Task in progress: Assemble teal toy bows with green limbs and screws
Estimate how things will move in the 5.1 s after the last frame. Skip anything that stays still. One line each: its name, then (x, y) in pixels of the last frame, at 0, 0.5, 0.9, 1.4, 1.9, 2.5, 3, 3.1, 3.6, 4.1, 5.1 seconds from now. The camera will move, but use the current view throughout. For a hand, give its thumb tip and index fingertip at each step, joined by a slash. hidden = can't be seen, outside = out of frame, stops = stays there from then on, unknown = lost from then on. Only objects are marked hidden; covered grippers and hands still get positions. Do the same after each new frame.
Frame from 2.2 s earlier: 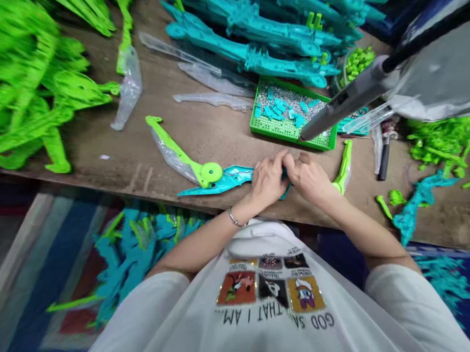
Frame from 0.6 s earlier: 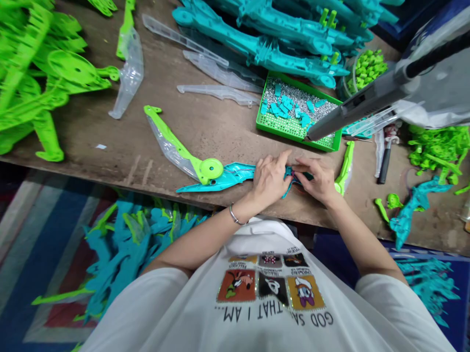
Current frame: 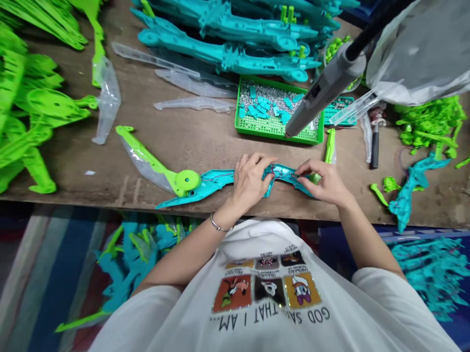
left hand: (271, 172)/(276, 160) (272, 173)/(275, 169) (270, 174)/(276, 170) (276, 172)/(275, 176) (274, 173)/(273, 175) (275, 171)/(274, 174) (278, 174)/(274, 178) (278, 174)/(273, 178) (280, 177)/(284, 175) stops
right hand: (301, 178)/(297, 175) (283, 180)/(279, 180) (284, 173)/(284, 176) (288, 179)/(283, 172) (286, 176)/(282, 178) (284, 176)/(281, 175) (301, 180)/(298, 177) (301, 179)/(297, 176) (296, 181)/(285, 180) (312, 181)/(309, 176) (303, 181)/(302, 182)

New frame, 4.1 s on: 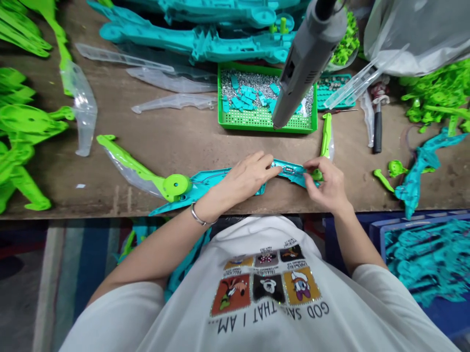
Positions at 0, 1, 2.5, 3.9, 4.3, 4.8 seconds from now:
right hand: (307, 174)/(304, 169) (299, 174)/(297, 175) (293, 165)/(290, 164) (302, 172)/(300, 173) (303, 172)/(302, 175) (293, 180)/(284, 178)

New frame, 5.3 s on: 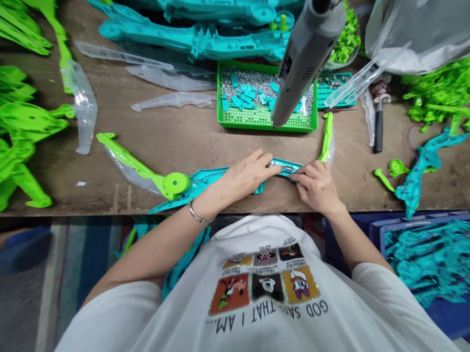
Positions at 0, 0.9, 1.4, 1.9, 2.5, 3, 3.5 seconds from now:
teal bow body with green limbs: (257, 169) (258, 173) (260, 177) (256, 174) (246, 166) (248, 166) (250, 164)
left hand: (269, 173)/(277, 170) (268, 176)/(279, 174) (266, 171)/(279, 157) (272, 186)/(270, 178) (256, 185)/(269, 169) (258, 185)/(269, 168) (260, 187)/(269, 169)
right hand: (299, 180)/(288, 180) (317, 183)/(303, 176) (295, 180)/(287, 166) (280, 174)/(274, 167) (270, 171)/(263, 164) (403, 138)/(398, 128) (425, 173)/(418, 159)

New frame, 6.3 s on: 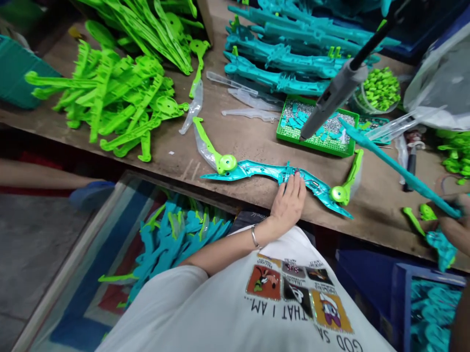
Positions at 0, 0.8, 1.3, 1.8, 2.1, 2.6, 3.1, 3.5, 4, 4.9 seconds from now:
teal bow cover shell: (402, 173) (358, 157) stops
left hand: (298, 197)/(304, 179) (299, 199)/(309, 182) (275, 182)/(278, 177) (278, 169)/(277, 171) (271, 169)/(276, 171) (271, 183)/(277, 172) (282, 188)/(283, 175) (301, 197)/(307, 183) (296, 194)/(308, 182) (296, 199)/(309, 192)
right hand: (431, 217)/(440, 210) (339, 189)/(333, 172) (303, 185)/(292, 174) (295, 187)/(284, 176) (285, 188)/(282, 176) (284, 185)/(282, 177) (302, 186)/(290, 169) (319, 184)/(307, 167) (357, 210)/(348, 208) (370, 185)/(375, 164)

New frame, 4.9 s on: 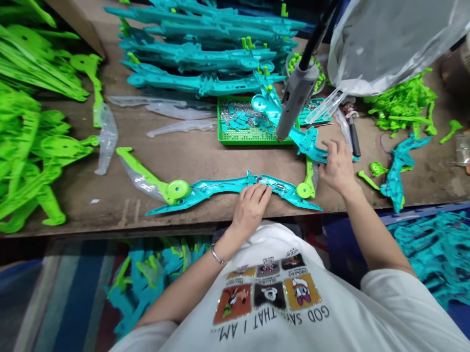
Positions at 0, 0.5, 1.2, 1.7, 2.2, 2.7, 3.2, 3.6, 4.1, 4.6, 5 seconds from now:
teal bow body with green limbs: (248, 183) (250, 184) (251, 183) (250, 186) (252, 186) (250, 187) (243, 192) (249, 188) (246, 192) (249, 191) (250, 185)
teal bow cover shell: (305, 141) (356, 142) (300, 173) (259, 169) (257, 176) (255, 182) (251, 188) (252, 186) (248, 190) (250, 189) (252, 182)
left hand: (264, 200)/(274, 189) (265, 199)/(274, 188) (264, 199)/(274, 188) (264, 199)/(273, 186) (264, 199)/(273, 187) (259, 208)/(267, 199) (131, 197)/(129, 193) (148, 180)/(131, 173) (154, 192)/(147, 181) (253, 185)/(255, 175) (255, 183)/(255, 174)
right hand: (325, 163)/(323, 143) (377, 161)/(377, 144) (312, 190)/(304, 166) (271, 180)/(256, 161) (270, 183)/(259, 168) (266, 187)/(256, 173) (265, 191)/(253, 170) (266, 191)/(253, 167) (264, 202)/(249, 168) (255, 212)/(255, 204) (250, 190)/(250, 189)

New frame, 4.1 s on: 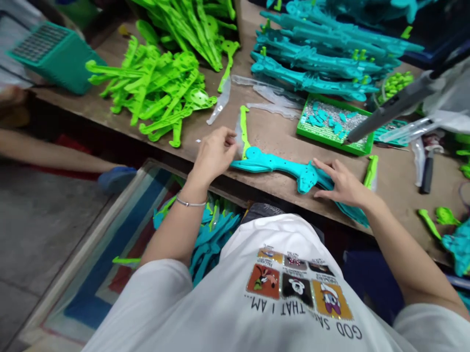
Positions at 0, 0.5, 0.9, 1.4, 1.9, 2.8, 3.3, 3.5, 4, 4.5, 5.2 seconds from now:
teal bow body with green limbs: (303, 177) (306, 178) (310, 173) (311, 171) (314, 177) (313, 162) (316, 162) (317, 162) (320, 160) (306, 161) (310, 163)
teal bow cover shell: (306, 176) (307, 176) (312, 171) (314, 170) (315, 176) (314, 161) (317, 161) (318, 160) (321, 158) (307, 159) (311, 161)
left hand: (241, 147)/(239, 138) (311, 174)/(313, 167) (316, 172)/(315, 165) (353, 169)/(336, 168) (365, 203)/(347, 193) (346, 195)/(332, 180) (347, 194)/(329, 182) (348, 195)/(327, 184) (350, 198)/(329, 186) (346, 201)/(328, 186) (352, 200)/(332, 189)
right hand: (315, 192)/(314, 158) (309, 195)/(306, 191) (313, 175)/(308, 176) (313, 171)/(307, 176) (313, 170)/(309, 171) (355, 208)/(349, 201) (362, 205)/(381, 178) (355, 207)/(396, 173) (353, 204)/(380, 172) (366, 209)/(379, 179) (350, 210)/(340, 223)

